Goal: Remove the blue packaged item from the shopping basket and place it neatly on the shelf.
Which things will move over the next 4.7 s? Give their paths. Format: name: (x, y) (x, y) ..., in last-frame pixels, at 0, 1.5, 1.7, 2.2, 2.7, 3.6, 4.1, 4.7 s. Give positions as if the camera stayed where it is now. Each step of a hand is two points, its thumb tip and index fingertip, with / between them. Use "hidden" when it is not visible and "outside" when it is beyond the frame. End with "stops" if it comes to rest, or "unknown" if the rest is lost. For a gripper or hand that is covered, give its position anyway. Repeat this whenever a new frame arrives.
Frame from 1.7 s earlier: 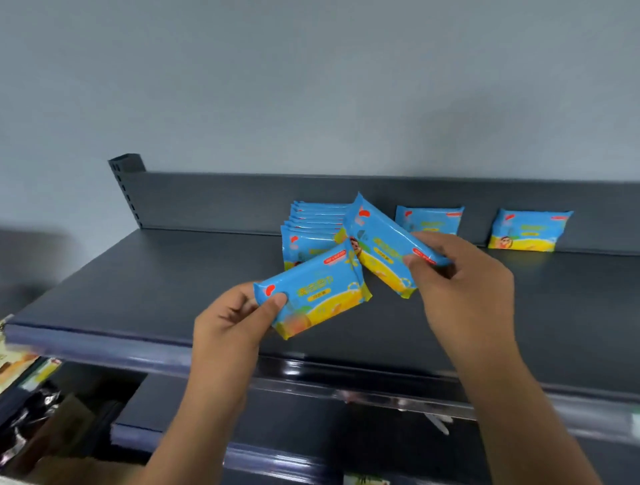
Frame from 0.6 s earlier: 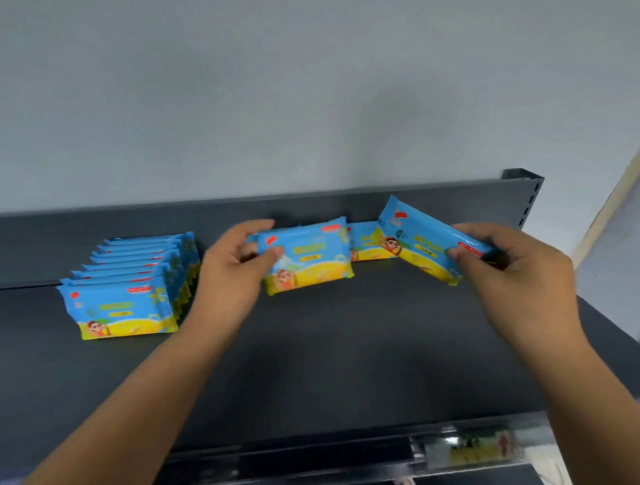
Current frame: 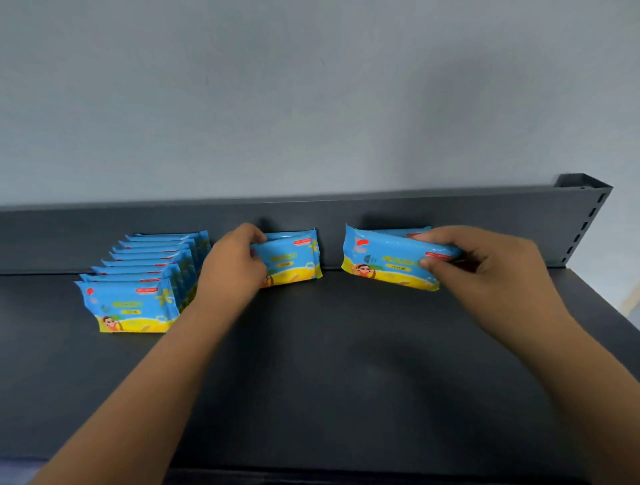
left hand: (249, 258)/(262, 241) (357, 265)/(359, 248) (354, 273)/(362, 249) (350, 265)/(361, 236) (284, 289)/(261, 258) outside unknown
right hand: (428, 262)/(418, 241) (413, 240)/(407, 229) (415, 241)/(414, 228) (419, 239)/(444, 195) (309, 286)/(323, 238) outside unknown

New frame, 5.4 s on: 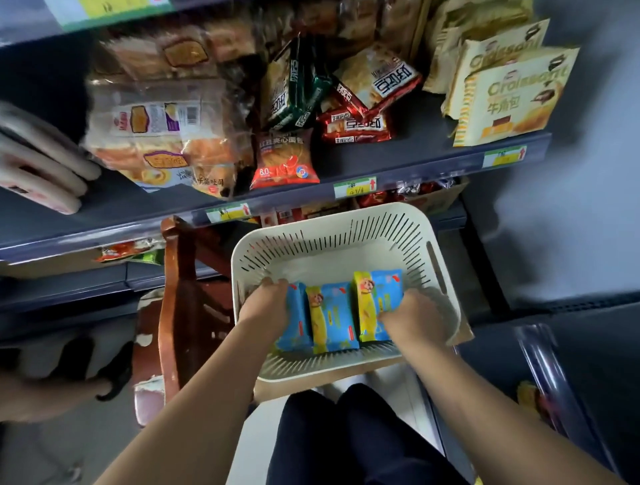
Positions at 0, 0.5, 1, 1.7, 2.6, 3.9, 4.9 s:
blue and yellow wipes pack: (290, 316) (289, 319) (323, 248) hidden hidden hidden hidden
blue and yellow wipes pack: (380, 303) (376, 303) (444, 209) hidden hidden hidden hidden
left hand: (283, 309)/(283, 288) (290, 311)/(277, 294) (295, 250)/(286, 226) unknown
right hand: (387, 314)/(397, 308) (383, 307)/(392, 295) (479, 231)/(481, 197) unknown

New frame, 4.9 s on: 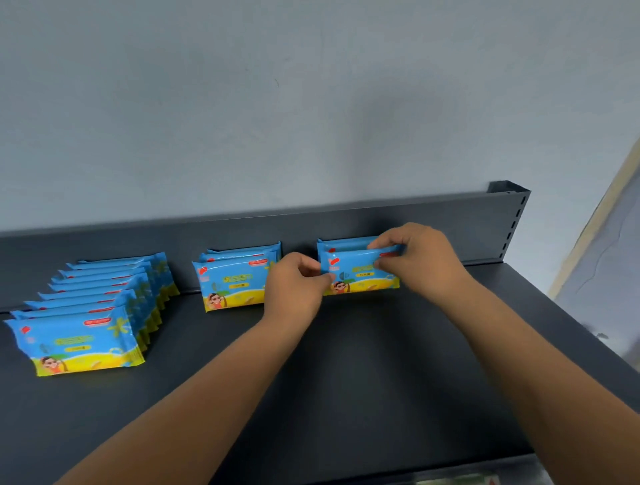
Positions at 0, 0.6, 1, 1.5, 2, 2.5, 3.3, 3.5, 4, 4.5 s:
left hand: (331, 273)/(321, 270) (334, 263)/(323, 268) (339, 251)/(318, 241) (228, 302)/(186, 269) outside unknown
right hand: (379, 261)/(370, 248) (381, 255)/(383, 218) (380, 241)/(398, 202) (237, 296)/(242, 247) outside unknown

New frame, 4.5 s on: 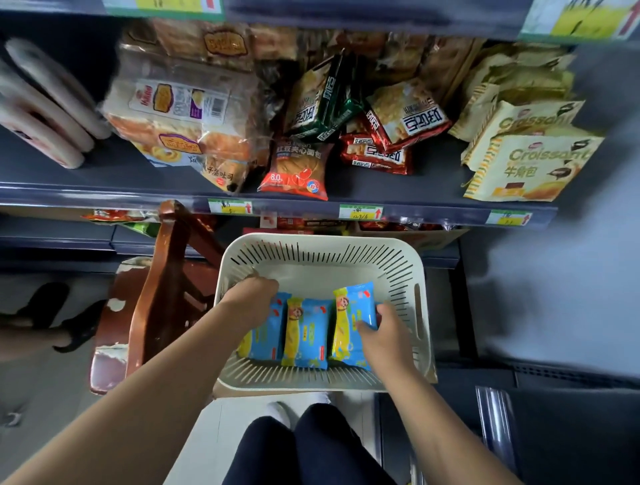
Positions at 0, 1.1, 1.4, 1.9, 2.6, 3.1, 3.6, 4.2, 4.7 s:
blue and yellow wipes pack: (263, 327) (309, 431) hidden hidden hidden hidden hidden hidden hidden
blue and yellow wipes pack: (355, 324) outside hidden hidden hidden hidden hidden hidden hidden
left hand: (264, 302)/(269, 294) (273, 392)/(282, 369) unknown
right hand: (360, 322)/(368, 320) outside unknown

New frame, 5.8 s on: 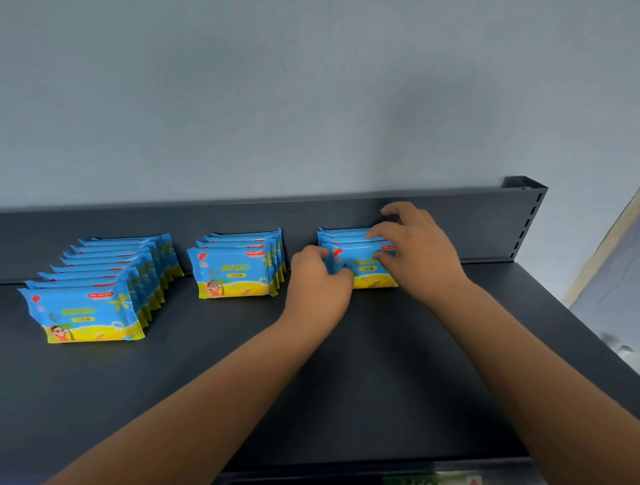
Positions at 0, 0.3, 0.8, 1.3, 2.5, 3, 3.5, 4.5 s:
blue and yellow wipes pack: (362, 265) (348, 260) stops
left hand: (348, 269)/(331, 252) (358, 262)/(341, 253) (288, 289)/(237, 245) outside unknown
right hand: (383, 257)/(373, 238) (370, 242)/(374, 209) (299, 276)/(304, 237) outside/(21, 387) unknown

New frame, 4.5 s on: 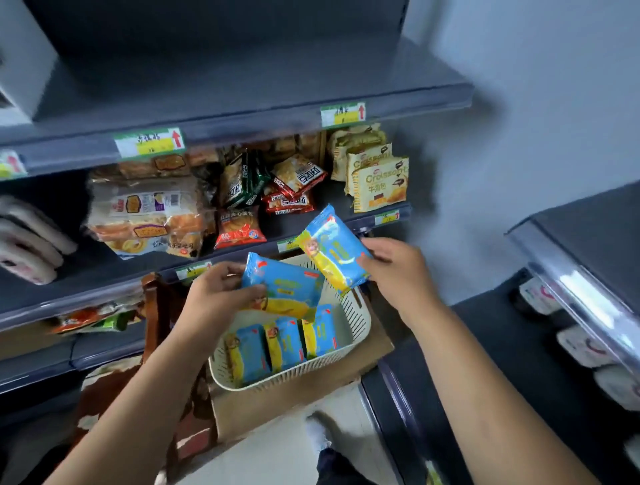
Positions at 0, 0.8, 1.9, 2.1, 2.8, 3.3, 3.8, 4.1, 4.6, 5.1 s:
blue and yellow wipes pack: (283, 286) outside hidden hidden hidden hidden hidden hidden hidden hidden
left hand: (266, 291)/(254, 278) outside unknown
right hand: (361, 260)/(353, 246) outside unknown

